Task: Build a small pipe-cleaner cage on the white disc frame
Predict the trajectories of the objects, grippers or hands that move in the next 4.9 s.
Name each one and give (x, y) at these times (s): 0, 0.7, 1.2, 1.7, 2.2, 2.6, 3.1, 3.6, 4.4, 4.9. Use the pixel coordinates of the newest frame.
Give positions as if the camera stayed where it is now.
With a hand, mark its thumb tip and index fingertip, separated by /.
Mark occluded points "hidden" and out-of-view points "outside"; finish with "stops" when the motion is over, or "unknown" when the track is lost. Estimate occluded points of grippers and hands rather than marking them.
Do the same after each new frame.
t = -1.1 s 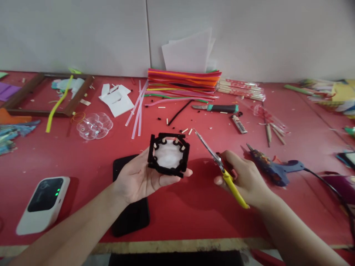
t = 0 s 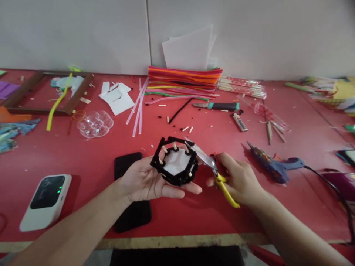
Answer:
black pipe-cleaner cage on white disc: (175, 161) (176, 164) (172, 151) (178, 149) (162, 152) (163, 153) (166, 154) (166, 155) (168, 150) (171, 155)
scissors with yellow and red handles: (215, 169) (215, 171) (220, 162) (222, 160) (217, 166) (216, 171) (216, 172) (216, 174) (217, 161) (214, 164)
left hand: (170, 158)/(191, 163) (167, 169)/(189, 156) (157, 138)/(179, 148) (163, 144)/(178, 144) (139, 130)/(169, 129) (133, 133)/(172, 128) (136, 135)/(172, 127) (138, 135)/(173, 127) (160, 144)/(181, 159) (164, 147)/(187, 158)
right hand: (203, 175)/(220, 172) (204, 174)/(218, 176) (206, 168)/(226, 168) (208, 168)/(228, 167) (206, 177)/(225, 174) (205, 181)/(222, 175) (205, 180)/(223, 176) (204, 181)/(224, 180) (206, 169)/(223, 166) (206, 168)/(220, 167)

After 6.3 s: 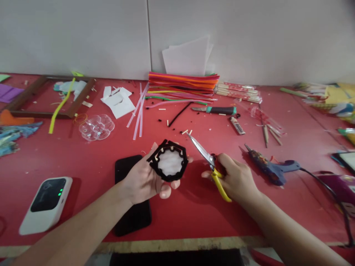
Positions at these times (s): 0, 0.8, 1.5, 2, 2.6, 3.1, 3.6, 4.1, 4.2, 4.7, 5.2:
black pipe-cleaner cage on white disc: (169, 160) (169, 161) (164, 168) (169, 172) (170, 173) (170, 162) (164, 155) (166, 156) (167, 157) stops
scissors with yellow and red handles: (212, 164) (214, 166) (211, 170) (210, 169) (211, 172) (212, 166) (213, 170) (213, 173) (213, 174) (214, 176) (214, 171)
left hand: (163, 147)/(185, 160) (165, 149)/(184, 156) (162, 149)/(180, 177) (172, 154)/(194, 185) (171, 154)/(193, 179) (161, 143)/(183, 159) (156, 147)/(162, 161) (165, 152)/(168, 164) (165, 153)/(169, 165) (169, 157)/(174, 168) (167, 151)/(175, 164)
right hand: (203, 167)/(223, 173) (204, 172)/(222, 173) (201, 177)/(215, 171) (202, 172)/(212, 169) (204, 172)/(217, 178) (202, 170)/(223, 174) (202, 179)/(221, 176) (202, 183)/(221, 178) (202, 182)/(221, 178) (202, 181)/(225, 182) (202, 176)/(223, 179)

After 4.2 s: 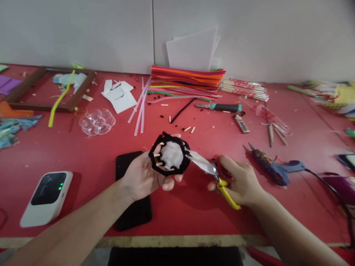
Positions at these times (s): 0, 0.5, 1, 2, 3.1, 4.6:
left hand: (168, 150)/(172, 162) (171, 154)/(176, 166) (170, 148)/(178, 161) (155, 135)/(181, 151) (144, 126)/(179, 137) (174, 159)/(183, 154)
right hand: (205, 181)/(224, 177) (204, 179)/(228, 181) (204, 175)/(226, 178) (206, 176)/(225, 175) (206, 178)/(225, 177) (205, 173)/(224, 173)

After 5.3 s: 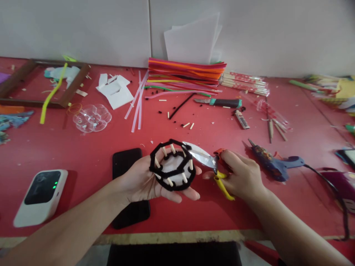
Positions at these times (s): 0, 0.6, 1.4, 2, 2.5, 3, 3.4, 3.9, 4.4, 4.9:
black pipe-cleaner cage on white disc: (172, 165) (172, 165) (175, 156) (173, 151) (175, 149) (169, 150) (169, 142) (173, 137) (179, 142) (180, 143)
scissors with yellow and red handles: (215, 166) (214, 169) (212, 146) (219, 141) (231, 139) stops
small patterned lighter: (242, 120) (242, 120) (242, 120) (242, 120) (242, 120) (237, 130) (230, 145) (222, 159) (215, 150) (210, 147)
left hand: (173, 153)/(193, 161) (173, 151)/(193, 162) (161, 136)/(176, 138) (167, 142)/(169, 135) (171, 143)/(172, 136) (156, 138)/(174, 143) (153, 132)/(174, 143) (161, 136)/(169, 141) (179, 161)/(174, 142) (181, 163)/(176, 140)
right hand: (204, 165)/(223, 171) (204, 166)/(227, 176) (210, 155)/(221, 151) (219, 150)/(224, 148) (230, 138)/(229, 140) unknown

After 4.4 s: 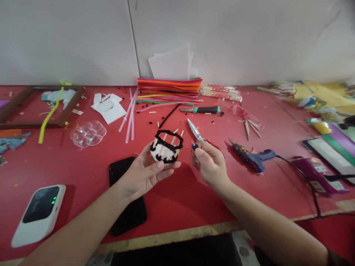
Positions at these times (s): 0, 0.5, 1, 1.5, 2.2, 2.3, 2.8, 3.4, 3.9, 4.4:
small patterned lighter: (196, 150) (192, 147) (188, 153) (194, 146) (196, 151) (198, 152) (193, 154) (193, 145) (197, 143) (195, 146)
left hand: (166, 162)/(162, 147) (168, 164)/(164, 145) (168, 164)/(166, 147) (166, 160)/(165, 147) (159, 156)/(162, 143) (159, 159)/(164, 144) (167, 162)/(168, 146) (166, 161)/(169, 148) (160, 154)/(161, 142) (163, 157)/(162, 148)
right hand: (194, 146)/(198, 159) (187, 147)/(195, 161) (183, 150)/(197, 161) (189, 147)/(200, 160) (196, 150)/(197, 162) (199, 151)/(197, 162) (186, 154)/(197, 164) (188, 147)/(196, 159) (196, 140)/(194, 154) (194, 144)/(194, 158)

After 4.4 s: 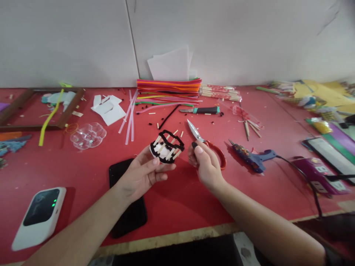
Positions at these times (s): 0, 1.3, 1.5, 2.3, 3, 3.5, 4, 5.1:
black pipe-cleaner cage on white disc: (167, 146) (167, 147) (165, 145) (170, 151) (172, 153) (167, 150) stops
small patterned lighter: (195, 147) (200, 143) (198, 144) (192, 158) (192, 161) (198, 150) (198, 154) (192, 164)
left hand: (162, 159)/(162, 150) (159, 155)/(163, 148) (156, 150)/(161, 145) (164, 157)/(166, 147) (166, 159)/(166, 147) (162, 156)/(165, 147) (162, 157)/(165, 152) (176, 170)/(166, 148)
right hand: (194, 145)/(194, 159) (199, 141)/(198, 154) (196, 143)/(197, 156) (188, 160)/(194, 166) (189, 161)/(194, 165) (182, 149)/(180, 147) (179, 153)/(180, 154) (176, 163)/(182, 160)

